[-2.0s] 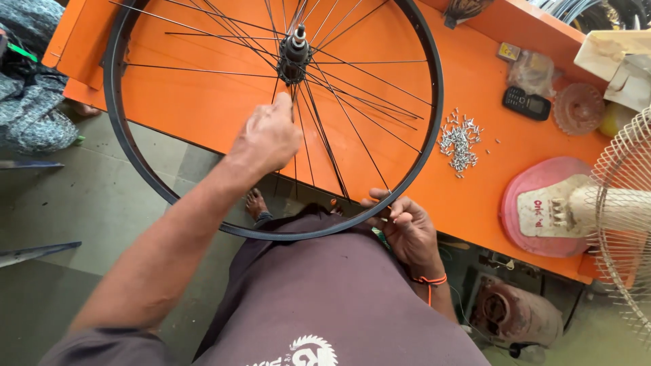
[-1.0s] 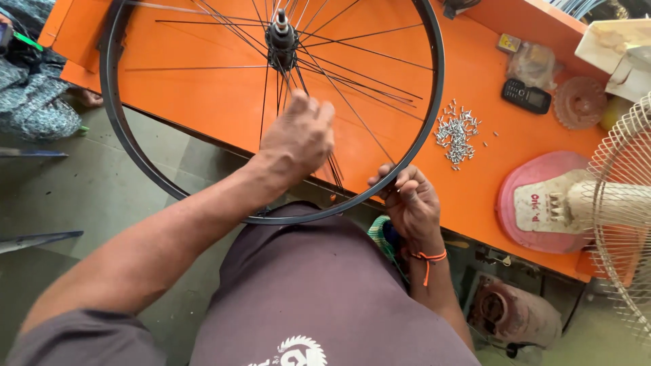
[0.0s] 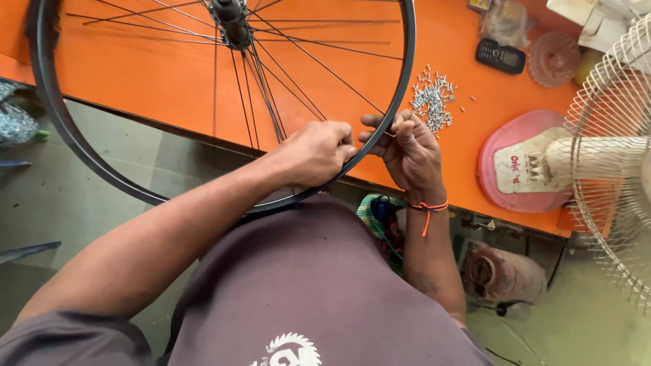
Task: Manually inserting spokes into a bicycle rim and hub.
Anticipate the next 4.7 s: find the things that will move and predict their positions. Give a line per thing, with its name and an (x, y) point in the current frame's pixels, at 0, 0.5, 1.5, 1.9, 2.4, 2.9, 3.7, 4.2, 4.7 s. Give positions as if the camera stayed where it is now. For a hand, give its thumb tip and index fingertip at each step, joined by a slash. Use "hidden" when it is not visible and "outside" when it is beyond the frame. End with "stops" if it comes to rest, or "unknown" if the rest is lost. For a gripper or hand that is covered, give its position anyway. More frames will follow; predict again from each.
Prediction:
black bicycle wheel with hub and spokes: (232, 25) (245, 21) (239, 25) (236, 24) (242, 6) (245, 21) (256, 79) (256, 80) (255, 72)
left hand: (351, 146)/(340, 150) (360, 143)/(351, 149) (361, 153)/(351, 152) (363, 155)/(350, 151) (361, 152)/(353, 145) (357, 147)/(349, 151) (368, 125)/(358, 122) (360, 137)/(356, 131) (364, 136)/(354, 138)
right hand: (412, 122)/(395, 127) (431, 153)/(423, 157) outside outside outside unknown

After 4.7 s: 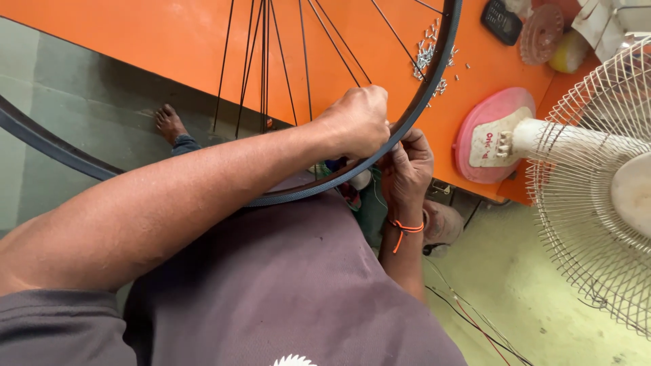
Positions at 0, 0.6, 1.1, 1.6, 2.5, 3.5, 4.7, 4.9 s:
black bicycle wheel with hub and spokes: (259, 15) outside outside outside outside outside outside outside
left hand: (384, 131)/(370, 129) (392, 124)/(377, 121) (393, 121)/(376, 117) (391, 123)/(372, 126) (405, 130)/(393, 131) (410, 130)/(400, 129) (370, 156)/(350, 139) (367, 164)/(361, 158)
right hand: (397, 141)/(396, 136) (399, 133)/(403, 131) (393, 135)/(394, 135) (388, 138)/(390, 140) (406, 131)/(413, 130) (413, 128)/(418, 125) (413, 128)/(444, 90) (420, 125)/(447, 87)

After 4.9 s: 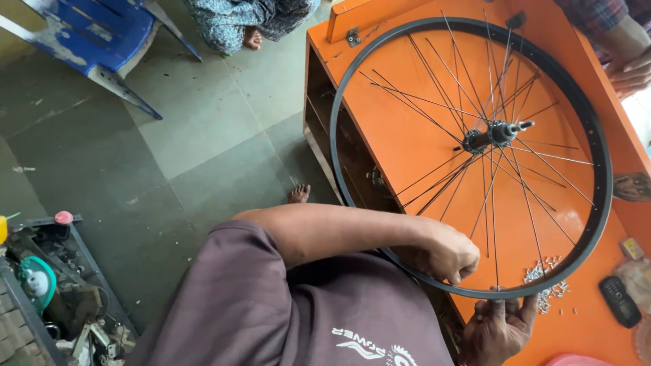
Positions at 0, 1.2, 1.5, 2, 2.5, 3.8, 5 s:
black bicycle wheel with hub and spokes: (480, 140) (477, 126) (485, 133) (493, 144) (474, 145) (490, 142) (485, 140)
left hand: (456, 286)/(450, 280) (469, 271)/(462, 277) (477, 281)/(468, 286) (481, 299)/(470, 299) (474, 292)/(466, 292) (477, 294)/(471, 295) (459, 292)/(449, 285)
right hand: (500, 292)/(531, 282) (493, 315)/(488, 306) (484, 314)/(480, 302) (478, 315)/(476, 307) (482, 304)/(483, 299) (476, 304)/(477, 301) (456, 293)/(461, 289)

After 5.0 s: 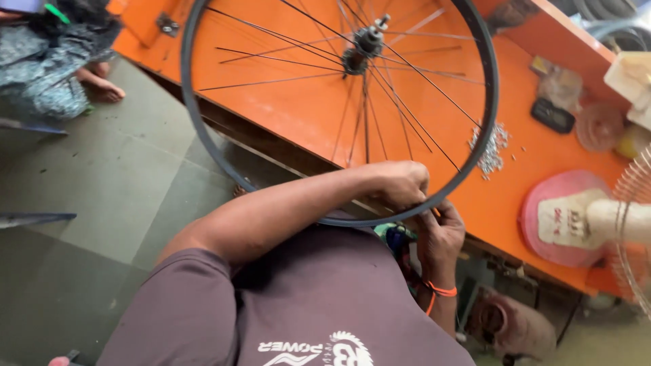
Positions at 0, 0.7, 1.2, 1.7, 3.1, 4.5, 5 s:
left hand: (423, 205)/(414, 204) (432, 187)/(413, 189) (424, 193)/(411, 191) (430, 191)/(411, 191) (400, 129)/(409, 122) (366, 100)/(356, 88) (359, 99)/(360, 100)
right hand: (425, 206)/(427, 198) (422, 202)/(424, 200) (423, 202)/(424, 200) (420, 201)/(423, 201) (427, 202)/(432, 199) (433, 197)/(455, 171) (463, 166)/(487, 136)

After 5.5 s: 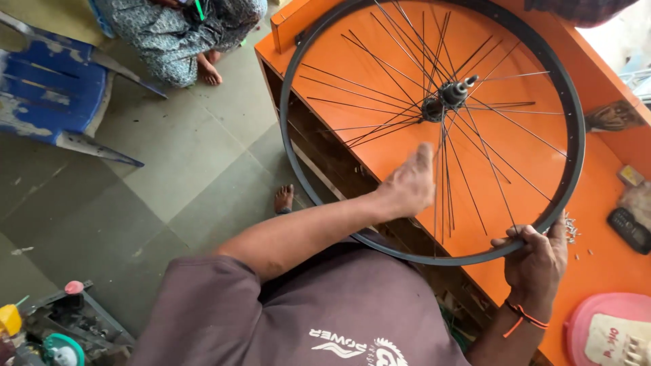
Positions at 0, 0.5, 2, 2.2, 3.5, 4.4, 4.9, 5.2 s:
left hand: (433, 180)/(436, 159) (458, 236)/(455, 237) (473, 245)/(467, 243) (471, 245)/(464, 247) (475, 257)/(468, 254) (472, 253)/(462, 250) (478, 259)/(464, 250) (478, 257)/(465, 252)
right hand: (528, 230)/(553, 199) (565, 223)/(548, 207) (557, 228)/(560, 232) (568, 228)/(566, 233) (483, 256)/(483, 257) (475, 258)/(477, 259) (477, 258)/(480, 258) (478, 258)/(484, 256)

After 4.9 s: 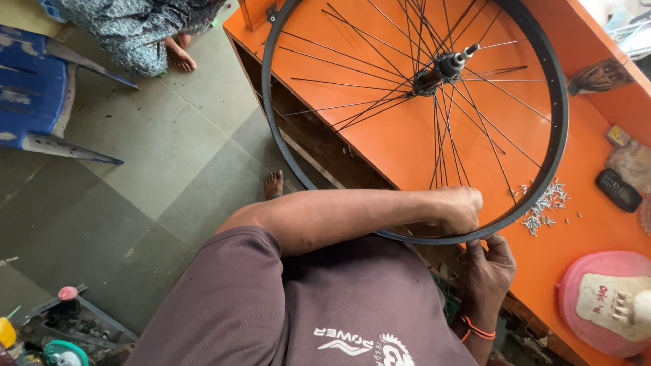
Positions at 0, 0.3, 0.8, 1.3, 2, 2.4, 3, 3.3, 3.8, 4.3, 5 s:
black bicycle wheel with hub and spokes: (429, 80) (430, 82) (432, 79) (429, 81) (423, 81) (426, 82) (430, 81) (424, 80) (418, 85) (440, 90) (435, 88)
left hand: (474, 239)/(460, 230) (474, 236)/(461, 232) (471, 238)/(463, 235) (467, 232)/(458, 228) (465, 234)/(459, 231) (467, 233)/(457, 228) (477, 228)/(463, 228) (472, 232)/(463, 230) (441, 211)/(430, 208) (489, 249)/(478, 245) (480, 238)/(468, 237)
right hand: (473, 237)/(476, 236) (474, 237)/(479, 235) (469, 238)/(474, 237) (467, 236)/(472, 237) (463, 236)/(467, 234) (466, 237)/(469, 235) (470, 238)/(473, 235) (467, 236)/(472, 233) (469, 232)/(499, 214) (563, 242)/(568, 235) (492, 277)/(501, 267)

